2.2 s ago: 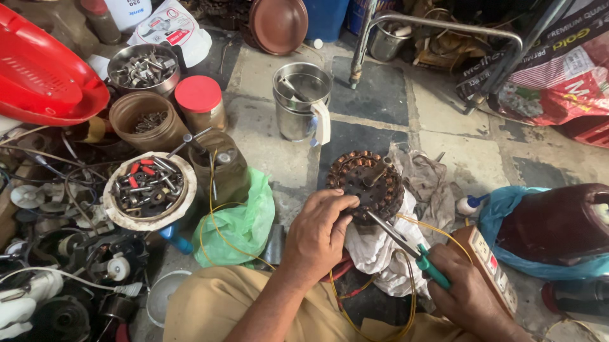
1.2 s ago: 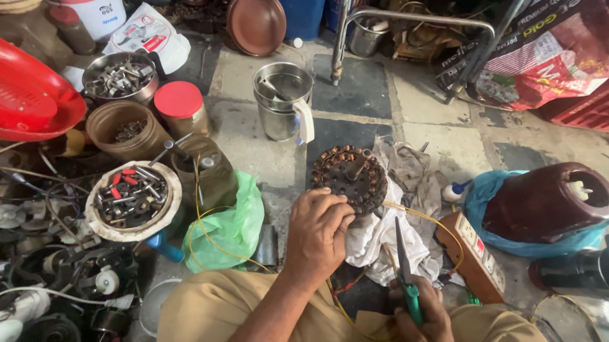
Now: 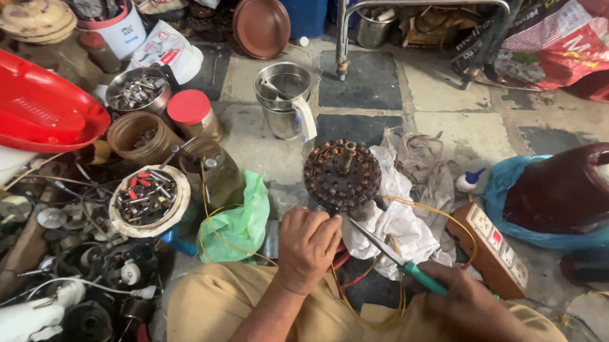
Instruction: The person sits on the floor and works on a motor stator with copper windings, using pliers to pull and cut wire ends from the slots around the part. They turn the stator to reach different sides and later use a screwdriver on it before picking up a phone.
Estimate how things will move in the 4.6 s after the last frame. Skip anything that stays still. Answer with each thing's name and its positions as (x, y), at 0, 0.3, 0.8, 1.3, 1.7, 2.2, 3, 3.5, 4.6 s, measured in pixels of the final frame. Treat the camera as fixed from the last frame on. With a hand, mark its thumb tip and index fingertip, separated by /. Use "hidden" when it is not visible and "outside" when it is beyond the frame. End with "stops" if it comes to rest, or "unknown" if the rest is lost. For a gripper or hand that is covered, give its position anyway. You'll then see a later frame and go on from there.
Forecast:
green-handled long-nose pliers: (400, 263) (402, 255) (398, 254) (398, 253) (407, 253) (420, 272) (404, 246) (409, 208) (416, 225)
left hand: (339, 226)/(337, 217) (338, 235)/(340, 217) (338, 232)/(340, 218) (337, 234)/(339, 217) (342, 242)/(343, 222) (341, 218)/(344, 200) (323, 204)/(336, 184) (322, 207)/(328, 177) (328, 208)/(329, 177)
right hand: (425, 304)/(407, 281) (431, 292)/(413, 286) (428, 290)/(416, 283) (413, 282)/(411, 279) (439, 290)/(422, 278) (447, 297)/(427, 289) (427, 278)/(419, 252) (444, 234)/(431, 210) (443, 251)/(431, 230)

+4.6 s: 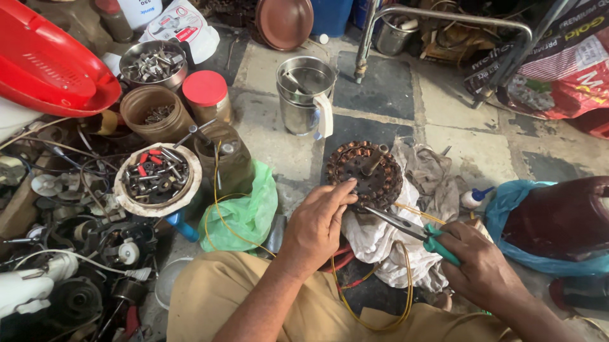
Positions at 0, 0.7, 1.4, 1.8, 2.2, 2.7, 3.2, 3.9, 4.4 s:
green-handled long-nose pliers: (422, 235) (424, 236) (423, 235) (425, 235) (426, 239) (447, 244) (418, 242) (444, 259) (460, 269)
left hand: (344, 209)/(352, 178) (347, 209)/(353, 179) (347, 209)/(353, 178) (346, 209)/(353, 178) (356, 217)/(359, 180) (360, 222)/(350, 175) (375, 222)/(353, 146) (377, 222)/(362, 167) (368, 222)/(367, 201)
right hand: (447, 264)/(437, 242) (446, 265)/(436, 247) (445, 264)/(433, 239) (445, 266)/(435, 243) (453, 270)/(442, 250) (456, 282)/(457, 251) (447, 286)/(433, 252) (559, 253)/(582, 222) (460, 300)/(461, 277)

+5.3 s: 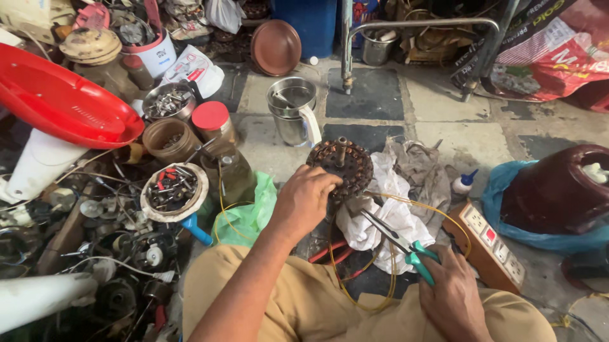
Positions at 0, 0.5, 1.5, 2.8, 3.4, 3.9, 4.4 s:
green-handled long-nose pliers: (406, 248) (406, 247) (396, 246) (399, 249) (400, 249) (413, 237) (422, 243)
left hand: (328, 189)/(337, 182) (333, 194)/(337, 181) (340, 195)/(340, 183) (339, 193)/(339, 188) (339, 196)/(340, 191) (338, 209)/(341, 200) (339, 217)/(337, 211)
right hand: (425, 281)/(420, 257) (424, 278)/(419, 255) (418, 279)/(411, 255) (421, 280)/(414, 256) (421, 280)/(414, 256) (434, 266)/(424, 240) (458, 264)/(438, 253)

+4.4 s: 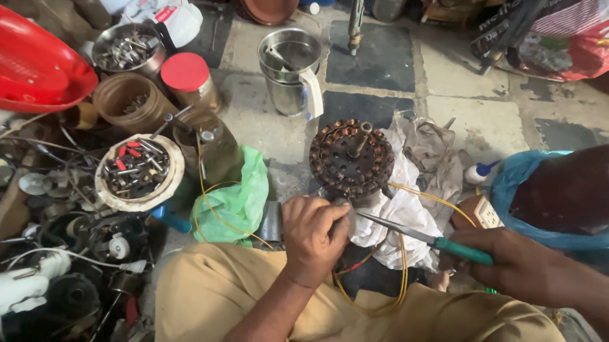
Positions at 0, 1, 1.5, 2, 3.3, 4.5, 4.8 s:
green-handled long-nose pliers: (430, 240) (426, 245) (424, 243) (423, 244) (423, 252) (413, 233) (397, 239)
left hand: (344, 214)/(345, 209) (353, 218)/(349, 209) (351, 215)/(348, 210) (353, 215)/(349, 209) (353, 197)/(357, 181) (358, 205)/(342, 161) (359, 204)/(341, 160)
right hand: (469, 268)/(447, 252) (455, 280)/(455, 278) (448, 272)/(439, 267) (441, 275)/(438, 272) (429, 277)/(424, 253) (429, 268)/(414, 255) (419, 281)/(408, 277)

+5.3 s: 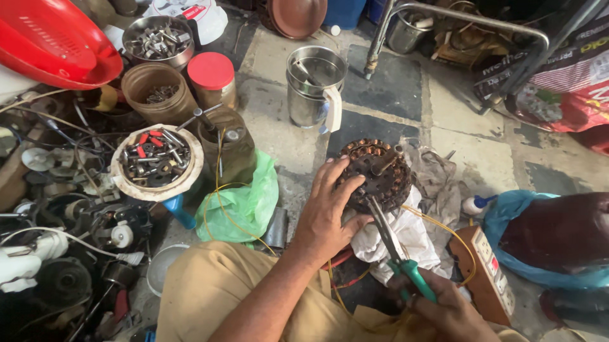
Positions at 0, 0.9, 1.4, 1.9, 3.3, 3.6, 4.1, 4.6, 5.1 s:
green-handled long-nose pliers: (397, 258) (411, 255) (399, 265) (422, 255) (393, 270) (461, 243) (426, 253) (566, 228) (454, 253)
left hand: (370, 220)/(362, 178) (371, 221)/(362, 178) (373, 221)/(361, 178) (368, 222)/(361, 177) (369, 222)/(363, 179) (372, 223)/(362, 179) (368, 222)/(363, 179) (367, 226)/(363, 183) (372, 218)/(371, 197)
right hand: (411, 305)/(398, 285) (439, 298)/(432, 295) (410, 310)/(412, 309) (442, 295)/(435, 263) (406, 321)/(397, 309) (440, 295)/(435, 270) (447, 294)/(439, 260) (503, 262)/(516, 244) (438, 290)/(433, 268)

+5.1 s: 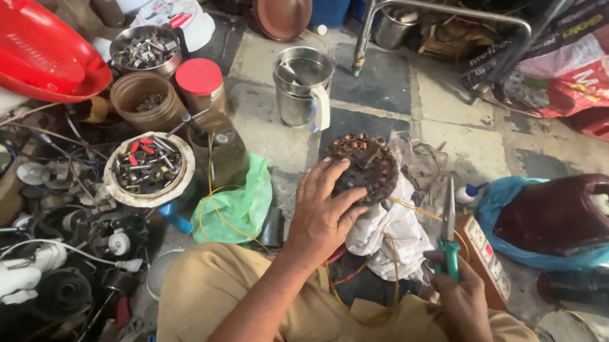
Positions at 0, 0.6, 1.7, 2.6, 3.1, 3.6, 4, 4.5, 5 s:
green-handled long-nose pliers: (449, 242) (406, 248) (386, 259) (516, 246) (380, 269) (373, 261) (394, 261) (390, 261) (446, 264)
left hand: (363, 212)/(360, 191) (329, 189)/(340, 160) (350, 211)/(345, 167) (349, 209)/(346, 170) (351, 211)/(346, 170) (351, 211)/(348, 174) (353, 211)/(351, 174) stops
right hand: (436, 280)/(430, 259) (422, 278)/(417, 249) (403, 312)/(404, 304) (458, 266)/(463, 256) (401, 340)/(380, 307) (384, 327)/(374, 308) (398, 314)/(405, 277) (391, 316)/(387, 294) (448, 311)/(445, 285)

